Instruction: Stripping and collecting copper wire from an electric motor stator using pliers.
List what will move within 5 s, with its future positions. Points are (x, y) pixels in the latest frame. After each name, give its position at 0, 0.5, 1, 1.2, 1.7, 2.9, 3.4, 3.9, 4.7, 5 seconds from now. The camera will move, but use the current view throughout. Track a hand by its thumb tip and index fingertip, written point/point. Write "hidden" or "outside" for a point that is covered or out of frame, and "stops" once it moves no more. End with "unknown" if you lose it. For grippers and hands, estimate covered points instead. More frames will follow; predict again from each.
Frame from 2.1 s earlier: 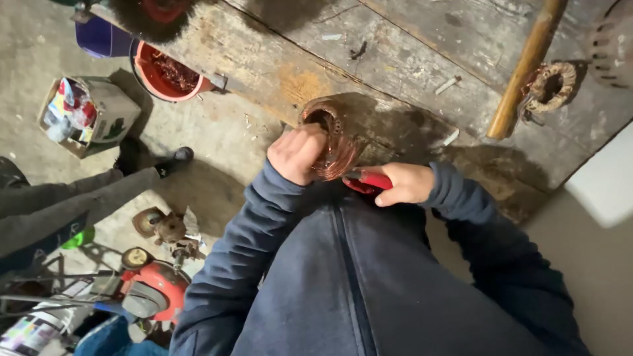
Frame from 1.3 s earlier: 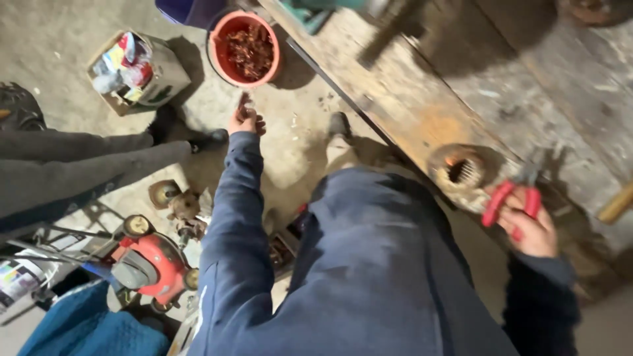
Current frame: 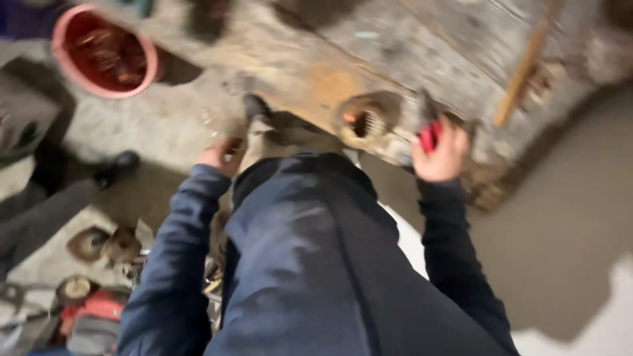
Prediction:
red-handled pliers: (428, 127) (440, 127) (438, 129) (438, 129) (438, 129) (438, 129) (433, 126) (393, 169) (393, 165) (399, 167)
left hand: (242, 150)/(239, 141) (369, 158)/(353, 101) (363, 152)/(355, 111) (362, 153)/(353, 113) (362, 150)/(362, 119) (361, 149)/(357, 121) (348, 141)/(357, 116) (363, 147)/(377, 108) (359, 147)/(372, 123) (359, 144)/(372, 135)
right hand: (414, 139)/(443, 116) (395, 147)/(426, 114) (359, 138)/(381, 111) (360, 137)/(381, 115) (367, 138)/(382, 123) (364, 141)/(387, 129) (418, 146)/(448, 116) (402, 192)/(382, 171) (417, 186)/(377, 170) (422, 187)/(381, 167)

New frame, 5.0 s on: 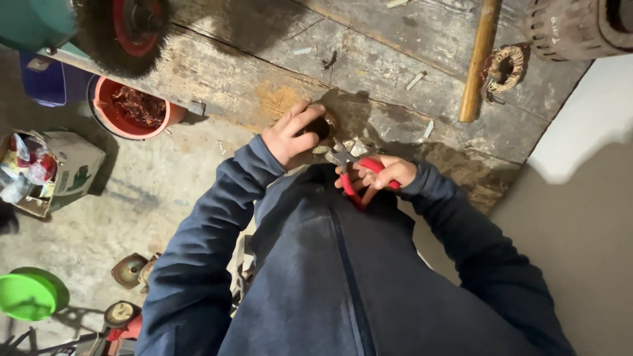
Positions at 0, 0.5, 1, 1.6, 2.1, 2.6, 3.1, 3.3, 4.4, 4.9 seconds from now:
red-handled pliers: (356, 168) (357, 160) (355, 163) (345, 161) (344, 165) (354, 166) (350, 158) (347, 158) (359, 156) (341, 174)
left hand: (312, 148)/(318, 137) (311, 141)/(325, 126) (312, 145)/(322, 125) (313, 152)/(323, 98) (318, 157)/(323, 108) (317, 142)/(324, 127) (312, 140)/(322, 128) (312, 138)/(321, 127) (309, 157)/(312, 132) (312, 145)/(322, 122)
right hand: (380, 186)/(340, 170) (382, 174)/(348, 165) (372, 177)/(343, 173) (346, 173)/(355, 153) (343, 192)/(339, 162) (373, 182)/(340, 166) (361, 181)/(343, 170) (352, 172)/(356, 148) (357, 163)/(366, 150) (341, 187)/(360, 163)

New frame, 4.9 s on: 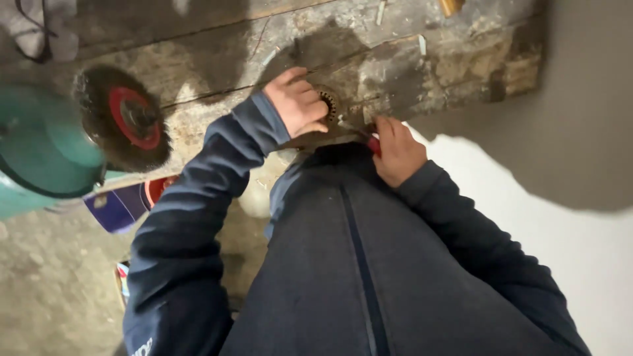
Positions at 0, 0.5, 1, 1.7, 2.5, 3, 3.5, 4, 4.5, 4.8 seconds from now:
red-handled pliers: (367, 138) (342, 150) (340, 144) (376, 102) (382, 91) (368, 115) (348, 119) (363, 124) (391, 137) (427, 122)
small copper wire bundle: hidden hidden hidden hidden hidden hidden (315, 112) (221, 212) hidden hidden
left hand: (324, 128)/(320, 103) (324, 122)/(309, 117) (324, 95)/(309, 100) (333, 93)/(326, 106) (332, 91)/(324, 104) (331, 88)/(321, 100) (303, 100)/(307, 109) (207, 222)/(213, 212) (182, 206)/(176, 206) (290, 156)/(285, 136)
right hand: (374, 149)/(378, 117) (350, 149)/(359, 120) (352, 158)/(335, 153) (393, 123)/(378, 117) (388, 94)/(364, 68) (386, 123)/(368, 120) (370, 136)/(354, 120) (389, 137)/(375, 121) (406, 154)/(394, 128) (428, 148)/(419, 122)

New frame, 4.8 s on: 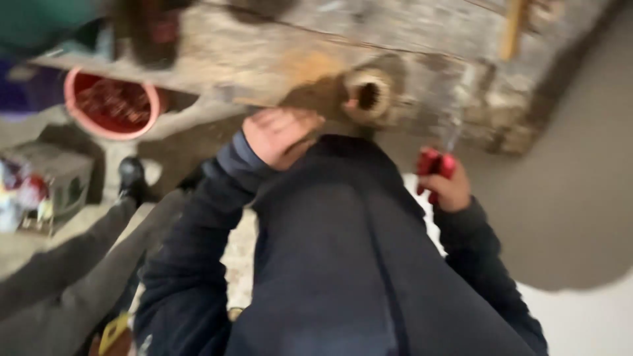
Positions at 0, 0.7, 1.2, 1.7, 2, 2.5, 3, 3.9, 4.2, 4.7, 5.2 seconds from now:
red-handled pliers: (440, 158) (429, 147) (428, 77) (445, 83) stops
small round motor stator: (368, 95) (359, 95) (350, 92) (350, 93) (354, 96) (354, 94) (352, 98) (354, 98) (351, 93) (357, 98) (359, 95)
left hand: (310, 138)/(319, 117) (366, 124)/(376, 71) (353, 125)/(340, 61) (343, 123)/(341, 65) (353, 123)/(345, 68) (350, 105)/(338, 71) (360, 124)/(345, 74) (358, 121)/(348, 72) (355, 88)/(353, 68) (354, 86)/(353, 74) (319, 78)/(314, 86)
right hand: (427, 180)/(427, 152) (426, 173)/(425, 138) (417, 95)/(442, 51) (355, 125)/(363, 64) (356, 121)/(365, 66) (362, 103)/(366, 68) (360, 89)/(368, 83) (365, 84)/(371, 78) (365, 84)/(371, 75) (368, 87)/(375, 78) (383, 76)/(387, 62)

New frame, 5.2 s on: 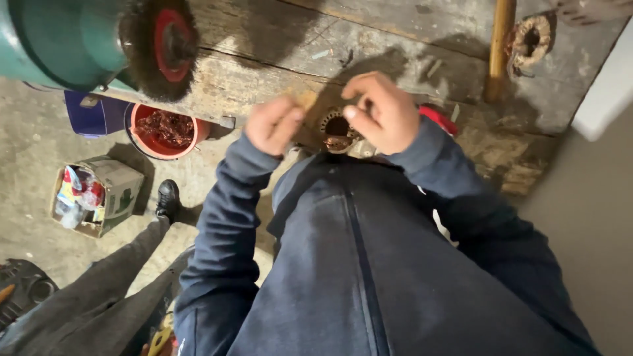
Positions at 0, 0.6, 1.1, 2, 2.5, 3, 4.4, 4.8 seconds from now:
red-handled pliers: (435, 119) (435, 119) (422, 124) (384, 177) (382, 170) (378, 165) (382, 166) (387, 159)
left hand: (298, 112)/(296, 119) (136, 166)/(126, 162) (224, 150)/(221, 140) (346, 143)/(344, 130) (343, 142)/(347, 131) (341, 154)/(341, 124) (342, 151)/(341, 137) (348, 153)/(341, 132)
right hand: (349, 111)/(352, 100) (458, 119)/(464, 119) (419, 141)/(440, 118) (401, 199)/(373, 187) (402, 177)/(366, 181) (396, 180)/(365, 187) (399, 176)/(363, 180) (401, 166)/(372, 178)

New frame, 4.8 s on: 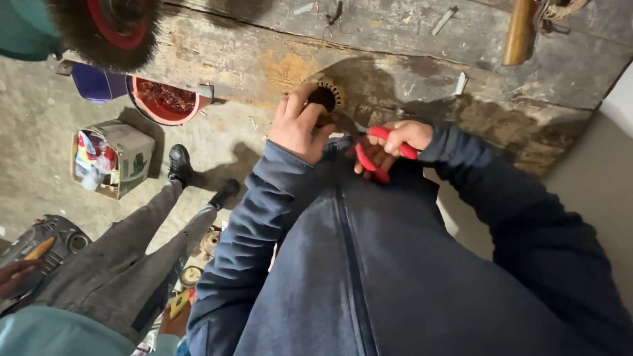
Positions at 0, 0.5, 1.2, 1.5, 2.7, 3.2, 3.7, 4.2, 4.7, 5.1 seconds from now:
red-handled pliers: (372, 141) (359, 138) (350, 130) (373, 138) (359, 112) (359, 121) (339, 149) (326, 159) stops
small round motor stator: (322, 100) (324, 99) (322, 97) (303, 93) (314, 72) (324, 82) (324, 89) (317, 82) stops
small copper wire bundle: hidden hidden (316, 111) (275, 63) (300, 72) (319, 64) (301, 79) (282, 151) (189, 144) hidden
left hand: (331, 132)/(323, 109) (326, 133)/(322, 112) (321, 118)/(313, 109) (277, 80)/(284, 76) (321, 93)/(323, 84) (325, 91)/(333, 79) (318, 86)/(328, 96) (285, 134)/(290, 130) (167, 140)/(169, 137) (141, 143)/(128, 140)
right hand: (391, 148)/(361, 158) (368, 164)/(363, 146) (357, 162)/(351, 143) (372, 163)/(361, 137) (372, 116)/(381, 78) (369, 144)/(368, 122) (366, 168)/(338, 174) (346, 180)/(335, 165) (331, 177)/(319, 148) (334, 184)/(322, 155)

